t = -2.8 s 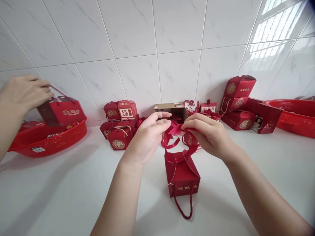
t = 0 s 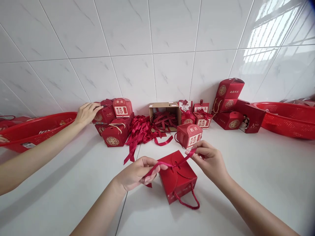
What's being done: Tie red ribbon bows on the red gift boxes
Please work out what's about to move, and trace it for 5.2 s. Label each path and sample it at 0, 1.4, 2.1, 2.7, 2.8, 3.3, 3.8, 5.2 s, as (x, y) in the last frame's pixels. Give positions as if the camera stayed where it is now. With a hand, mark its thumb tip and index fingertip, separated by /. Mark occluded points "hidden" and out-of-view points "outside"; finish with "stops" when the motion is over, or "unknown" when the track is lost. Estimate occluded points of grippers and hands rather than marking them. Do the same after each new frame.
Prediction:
red gift box with rope handle and round gold emblem: (177, 176) (172, 184) (173, 190) (173, 190) (172, 190) (172, 191) (171, 189) (201, 113)
red satin ribbon: (174, 165) (170, 172) (170, 177) (172, 177) (172, 176) (171, 179) (171, 177) (205, 95)
left hand: (162, 167)/(164, 173) (154, 168)/(156, 170) (163, 176)/(151, 181) (169, 173)/(151, 178) (171, 176)/(151, 179) (171, 180)/(160, 188) (170, 176)/(164, 182) (147, 149)/(149, 155)
right hand: (188, 152)/(190, 160) (183, 177)/(186, 177) (190, 182)/(193, 182) (189, 180)/(194, 183) (188, 179)/(192, 183) (190, 181)/(193, 184) (189, 178)/(192, 181) (205, 118)/(215, 96)

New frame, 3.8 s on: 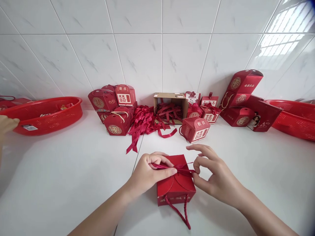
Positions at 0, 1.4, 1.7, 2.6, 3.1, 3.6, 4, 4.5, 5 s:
red gift box with rope handle and round gold emblem: (175, 182) (215, 105) (211, 86) (197, 99) stops
red gift box with double-happiness label: (195, 129) (195, 129) (195, 129) (195, 129) (195, 129) (195, 129) (194, 130) (186, 150) (186, 151)
red satin ribbon: (177, 170) (222, 84) (219, 75) (199, 89) stops
red satin ribbon: (167, 135) (167, 135) (167, 135) (158, 136) (225, 140) (253, 137) (294, 133) (241, 148) (225, 145)
left hand: (176, 170)/(169, 175) (151, 140)/(152, 146) (153, 142)/(153, 149) (156, 156)/(158, 145) (163, 158)/(169, 162) (190, 139)/(184, 122) (198, 132)/(183, 115) (187, 147)/(188, 135) (189, 144)/(191, 140)
right hand: (196, 173)/(200, 176) (222, 111)/(235, 86) (209, 85)/(226, 79) (161, 144)/(162, 145) unknown

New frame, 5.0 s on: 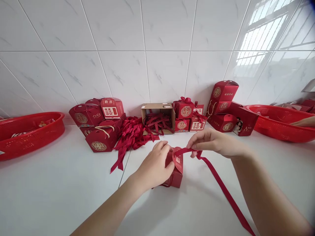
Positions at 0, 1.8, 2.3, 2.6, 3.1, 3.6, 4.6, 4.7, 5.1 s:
red gift box with double-happiness label: (172, 168) (168, 167) (170, 168) (175, 173) (176, 178) (176, 178) (178, 178) (178, 178) (180, 176)
red satin ribbon: (207, 162) hidden (217, 190) (193, 174) (195, 178) (193, 176) (194, 175) (194, 174) (159, 162)
left hand: (174, 161)/(177, 156) (162, 151)/(163, 151) (159, 150)/(161, 147) (160, 155)/(166, 151) (159, 157)/(166, 152) (160, 157)/(166, 150) (167, 153)/(167, 154) (168, 151)/(167, 159) (150, 152)/(144, 153)

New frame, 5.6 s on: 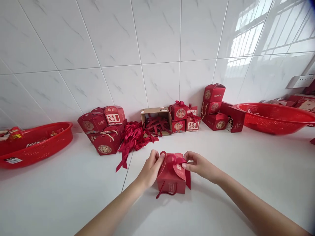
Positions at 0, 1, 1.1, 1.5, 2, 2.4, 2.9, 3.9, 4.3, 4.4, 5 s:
red gift box with double-happiness label: (172, 174) (167, 187) stops
red satin ribbon: (178, 161) (169, 169) (169, 169) (170, 168) (170, 166) (167, 164) (166, 164) (161, 169) (162, 168) (163, 168) (167, 122)
left hand: (163, 152)/(159, 161) (144, 199)/(147, 204) (144, 207)/(146, 207) (147, 214)/(152, 213) (154, 208)/(148, 228) (143, 188)/(145, 178) (121, 174)/(121, 169) (142, 118)/(142, 115) (142, 117)/(144, 116) (143, 116)/(145, 115) (166, 124)/(154, 110)
right hand: (181, 162)/(185, 162) (191, 186)/(198, 200) (187, 195)/(189, 205) (187, 178)/(181, 167) (192, 163)/(191, 152) (189, 159)/(187, 151) (206, 150)/(200, 150) (183, 116)/(182, 119) (184, 114)/(180, 117) (184, 115)/(181, 118) (170, 125)/(167, 128)

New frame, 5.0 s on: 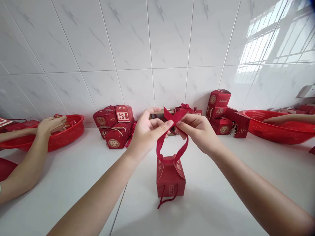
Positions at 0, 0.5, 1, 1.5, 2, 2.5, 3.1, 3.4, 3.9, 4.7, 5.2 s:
red gift box with double-happiness label: (171, 177) (171, 177) (171, 177) (171, 177) (171, 177) (170, 175) (170, 174) (170, 177) (173, 187) (168, 185) (168, 182)
red satin ribbon: (173, 120) (168, 140) (167, 146) (169, 160) (169, 164) (169, 165) (169, 166) (170, 168) (172, 166) (170, 169) (168, 172)
left hand: (173, 121)/(163, 110) (167, 136)/(166, 127) (166, 139)/(163, 123) (127, 153)/(130, 147) (142, 162)/(144, 160) (161, 166)/(162, 157) (163, 168)/(155, 173) (155, 169)/(152, 176) (169, 167)/(174, 169) (168, 169)/(173, 174) (157, 169)/(160, 173)
right hand: (176, 123)/(173, 126) (179, 136)/(170, 138) (178, 145)/(167, 142) (210, 155)/(210, 161) (196, 157)/(194, 149) (172, 172)/(168, 161) (181, 166)/(191, 166) (193, 174)/(205, 179) (175, 166)/(179, 173) (177, 175)/(181, 174) (183, 177)/(186, 176)

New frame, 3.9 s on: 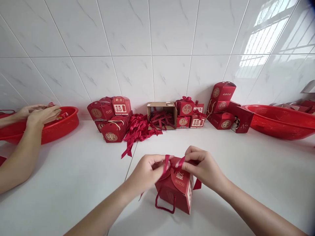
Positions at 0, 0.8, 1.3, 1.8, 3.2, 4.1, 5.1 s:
red gift box with double-happiness label: (176, 186) (170, 183) (169, 180) (167, 181) (170, 178) (215, 107) (197, 108)
red satin ribbon: (174, 163) (172, 166) (169, 169) (168, 168) (168, 167) (219, 96) (197, 99)
left hand: (170, 163)/(176, 166) (169, 165)/(174, 170) (157, 165)/(160, 170) (160, 162)/(154, 167) (159, 159)/(154, 169) (154, 153)/(152, 149) (147, 155)/(148, 151)
right hand: (177, 163)/(181, 170) (179, 172)/(183, 171) (184, 173)/(189, 173) (186, 178)/(190, 178) (192, 172)/(191, 175) (209, 111)/(231, 102) (182, 131)/(188, 119)

